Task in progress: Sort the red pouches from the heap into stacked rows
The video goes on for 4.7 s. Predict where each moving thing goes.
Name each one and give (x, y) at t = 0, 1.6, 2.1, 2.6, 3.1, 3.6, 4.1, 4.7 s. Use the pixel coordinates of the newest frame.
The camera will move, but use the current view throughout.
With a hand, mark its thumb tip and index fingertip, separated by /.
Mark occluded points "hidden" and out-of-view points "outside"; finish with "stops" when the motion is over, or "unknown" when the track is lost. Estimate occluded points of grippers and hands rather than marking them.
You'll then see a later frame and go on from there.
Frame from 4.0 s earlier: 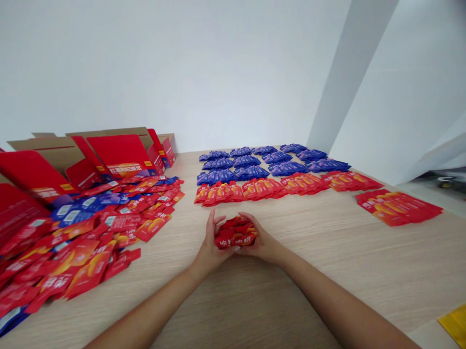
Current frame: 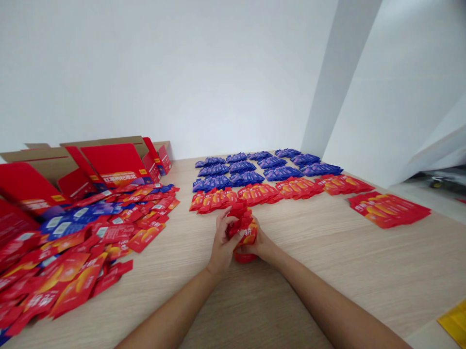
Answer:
bunch of red pouches: (242, 230) (309, 219) (328, 216) (325, 213) (325, 216) (325, 215) (327, 216) (323, 215)
left hand: (242, 229)/(239, 223) (308, 211)/(299, 204) unknown
right hand: (238, 252)/(243, 217) (308, 218)/(300, 215) (335, 229)/(336, 198) unknown

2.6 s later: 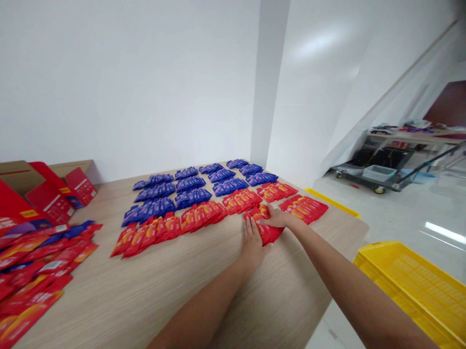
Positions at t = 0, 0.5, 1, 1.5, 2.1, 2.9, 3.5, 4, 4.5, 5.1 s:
left hand: (270, 245)/(254, 219) (272, 244)/(258, 220) (274, 246)/(262, 220) (275, 248)/(262, 219) (273, 252)/(263, 222) (255, 247)/(248, 231) (257, 246)/(248, 230) (222, 283)/(221, 257) (120, 340)/(133, 309) (123, 337)/(135, 308)

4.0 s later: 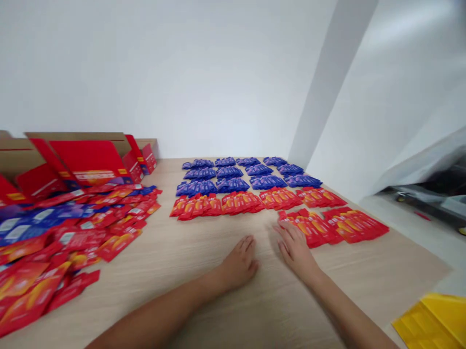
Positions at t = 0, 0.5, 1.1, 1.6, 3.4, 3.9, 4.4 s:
left hand: (256, 265)/(256, 243) (176, 276)/(185, 258) stops
right hand: (279, 240)/(272, 227) (235, 219)/(235, 209) unknown

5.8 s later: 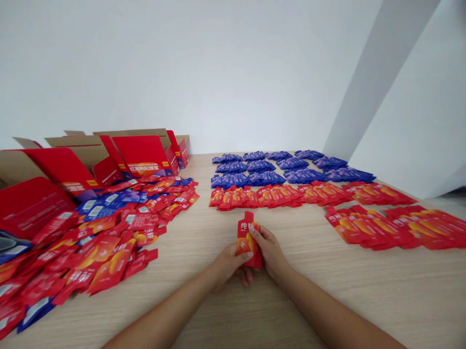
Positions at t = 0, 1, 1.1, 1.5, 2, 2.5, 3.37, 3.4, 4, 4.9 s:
red pouch: (248, 241) (240, 255) (238, 247) (260, 245) (260, 245) (260, 245) (260, 245) (260, 245) (258, 240) (266, 236)
red pouch: hidden hidden hidden (178, 196) (249, 230) (257, 249) (279, 248) (280, 249) (283, 242) (290, 244)
red pouch: hidden hidden hidden (192, 204) (192, 204) (192, 204) (192, 204) (192, 204) (193, 202) (235, 270)
left hand: (254, 249)/(252, 254) (185, 203)/(187, 199) (185, 202)/(184, 196) (183, 200)/(185, 199) (244, 240)/(245, 245) (265, 271)/(256, 278) (270, 290)/(270, 302) (268, 287)/(268, 298) (199, 210)/(195, 201) (221, 243)/(225, 231)
right hand: (250, 227)/(249, 232) (244, 250)/(236, 234) (238, 260)/(232, 242) (234, 265)/(236, 240) (247, 233)/(243, 228) (261, 220)/(261, 231) (275, 216)/(272, 219) (274, 216)/(271, 217) (251, 240)/(249, 226) (231, 279)/(229, 245)

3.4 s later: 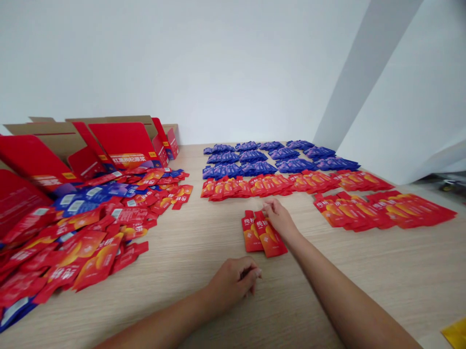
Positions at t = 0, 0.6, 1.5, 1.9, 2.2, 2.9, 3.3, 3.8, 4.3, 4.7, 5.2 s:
red pouch: (251, 233) (249, 229) (258, 224) stops
red pouch: (270, 236) (273, 228) (280, 230) (280, 230) (280, 230) (280, 230) (280, 230) (280, 230) hidden hidden hidden
red pouch: (181, 196) (183, 194) (227, 257) (232, 251) (234, 241) (227, 265) (250, 238) (246, 231) (275, 223) (273, 227) (282, 224)
left hand: (258, 271)/(259, 281) (191, 202)/(185, 193) (213, 233)/(217, 222) (224, 228)/(220, 223) (231, 227)/(227, 220) (234, 225)/(231, 241) (254, 257)/(252, 267) (253, 252)/(240, 263) (180, 206)/(177, 199) (175, 213)/(168, 208) (165, 212)/(161, 207)
right hand: (265, 205)/(262, 206) (243, 229)/(241, 215) (223, 266)/(221, 235) (232, 251)/(232, 214) (234, 239)/(238, 209) (228, 239)/(231, 242) (257, 209)/(258, 219) (250, 213)/(252, 218) (268, 200)/(269, 201) (263, 212)/(266, 202) (249, 229)/(248, 217)

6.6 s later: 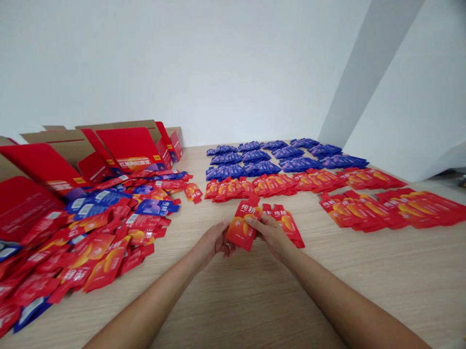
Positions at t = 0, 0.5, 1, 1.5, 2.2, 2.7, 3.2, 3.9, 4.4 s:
red pouch: (244, 224) (250, 232) (237, 223) (241, 226) stops
red pouch: (193, 192) (193, 192) (193, 190) (196, 225) (201, 243) (251, 237) (246, 232) (251, 227) (252, 231)
blue pouch: (157, 207) (157, 207) (157, 207) (157, 207) (175, 211) stops
left hand: (236, 225)/(239, 237) (244, 238)/(232, 257) (202, 201)/(198, 193) (220, 245)/(205, 235) (215, 233)/(209, 230) (250, 243)/(255, 244) (249, 243)/(245, 256) (199, 213)/(194, 218) (160, 227)/(166, 218)
right hand: (246, 219)/(246, 224) (247, 217)/(253, 216) (230, 258)/(223, 238) (235, 244)/(230, 237) (240, 242)/(232, 239) (254, 213)/(257, 225) (248, 216)/(254, 221) (253, 218)/(254, 203) (238, 246)/(232, 232)

